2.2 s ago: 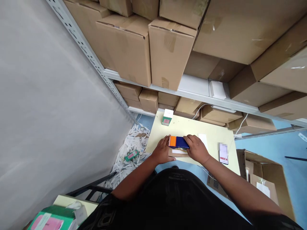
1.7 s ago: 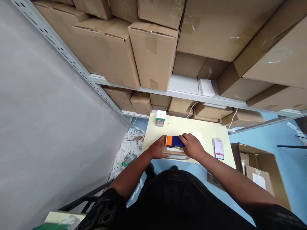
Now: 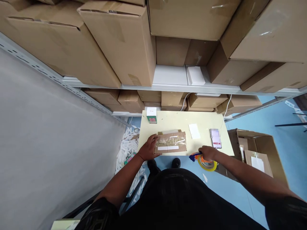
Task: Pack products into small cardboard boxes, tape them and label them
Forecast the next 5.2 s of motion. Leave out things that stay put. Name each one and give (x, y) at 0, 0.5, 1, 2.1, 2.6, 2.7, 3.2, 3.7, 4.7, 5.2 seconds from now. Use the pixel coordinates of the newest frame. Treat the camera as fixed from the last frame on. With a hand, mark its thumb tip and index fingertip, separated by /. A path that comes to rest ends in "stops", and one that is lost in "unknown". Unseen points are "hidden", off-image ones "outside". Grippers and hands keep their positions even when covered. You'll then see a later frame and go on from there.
small brown cardboard box: (171, 142) (171, 143) (171, 143) (172, 142) (171, 145) (171, 145) (167, 145) (165, 146) outside outside
blue and orange tape dispenser: (204, 160) (194, 146) (193, 145) stops
left hand: (161, 155)/(159, 137) (159, 155)/(160, 139) (161, 157)/(160, 137) (158, 136)/(160, 137) (159, 150)/(157, 144) (159, 150)/(156, 143) (156, 150)/(154, 143) (149, 158)/(149, 152) outside unknown
right hand: (205, 155)/(201, 152) (199, 146)/(200, 145) (196, 142)/(197, 139) unknown

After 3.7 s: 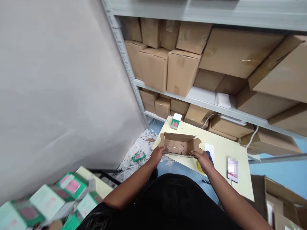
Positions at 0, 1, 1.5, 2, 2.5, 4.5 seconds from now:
small brown cardboard box: (180, 144) outside outside outside outside hidden
left hand: (165, 147)/(165, 143) outside unknown

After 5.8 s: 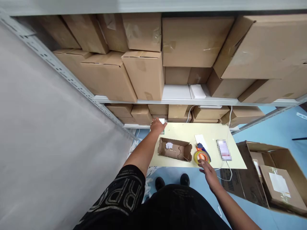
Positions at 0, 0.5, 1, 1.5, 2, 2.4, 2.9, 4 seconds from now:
small brown cardboard box: (175, 149) (175, 149) (176, 153) (174, 150) (175, 150) (176, 151) (168, 181) outside
green and white product box: (162, 125) (161, 117) (177, 147) (175, 148) (175, 149) (177, 150) (168, 185) outside
left hand: (166, 123)/(158, 120) (156, 113)/(151, 112) (165, 143)/(163, 143) (164, 146)/(163, 146) unknown

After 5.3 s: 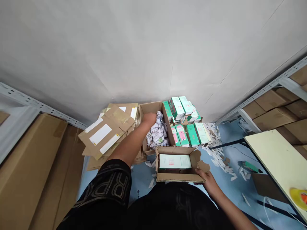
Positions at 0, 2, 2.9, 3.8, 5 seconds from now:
small brown cardboard box: (178, 165) (283, 185) outside (305, 155) outside
blue and orange tape dispenser: (300, 197) (300, 197) (300, 197) (300, 197) outside
green and white product box: (175, 162) (275, 176) outside outside hidden
bunch of crumpled white paper: (158, 118) (278, 185) outside (301, 156) hidden
left hand: (155, 119)/(155, 118) (267, 168)/(263, 164) (297, 145)/(299, 135) outside/(305, 142) outside
right hand: (196, 169)/(194, 172) (306, 207)/(293, 208) outside outside outside

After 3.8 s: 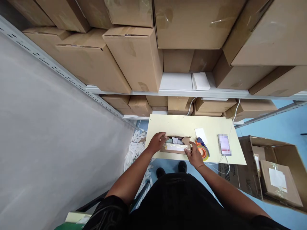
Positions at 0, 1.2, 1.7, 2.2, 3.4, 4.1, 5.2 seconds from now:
blue and orange tape dispenser: (202, 149) (201, 145) (180, 142) (182, 142) (181, 145) (204, 144) (202, 152)
left hand: (165, 137)/(166, 133) (174, 137)/(174, 140) (171, 138)/(173, 142) (154, 138)/(155, 140) (174, 154)/(171, 140) stops
right hand: (186, 149)/(189, 142) (205, 147)/(206, 138) (186, 146)/(183, 136) (188, 148)/(184, 136) (189, 150)/(182, 139) (215, 150)/(206, 138) (207, 150)/(208, 148)

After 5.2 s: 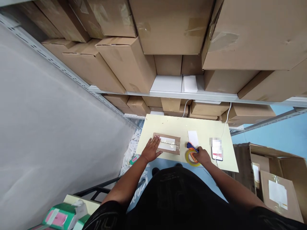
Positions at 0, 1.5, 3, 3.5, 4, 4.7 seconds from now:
small brown cardboard box: (166, 144) (164, 137) (164, 137) (165, 138) (164, 138) (166, 140)
blue and orange tape dispenser: (193, 155) (188, 151) (179, 167) (177, 166) (179, 159) (180, 150)
left hand: (162, 152)/(161, 139) (165, 150)/(164, 153) (179, 143)/(181, 139) (178, 133)/(179, 129) (154, 150)/(159, 136) (162, 156)/(164, 140)
right hand: (195, 153)/(197, 151) (192, 151)/(193, 149) (182, 170)/(184, 158) (181, 168)/(182, 158) unknown

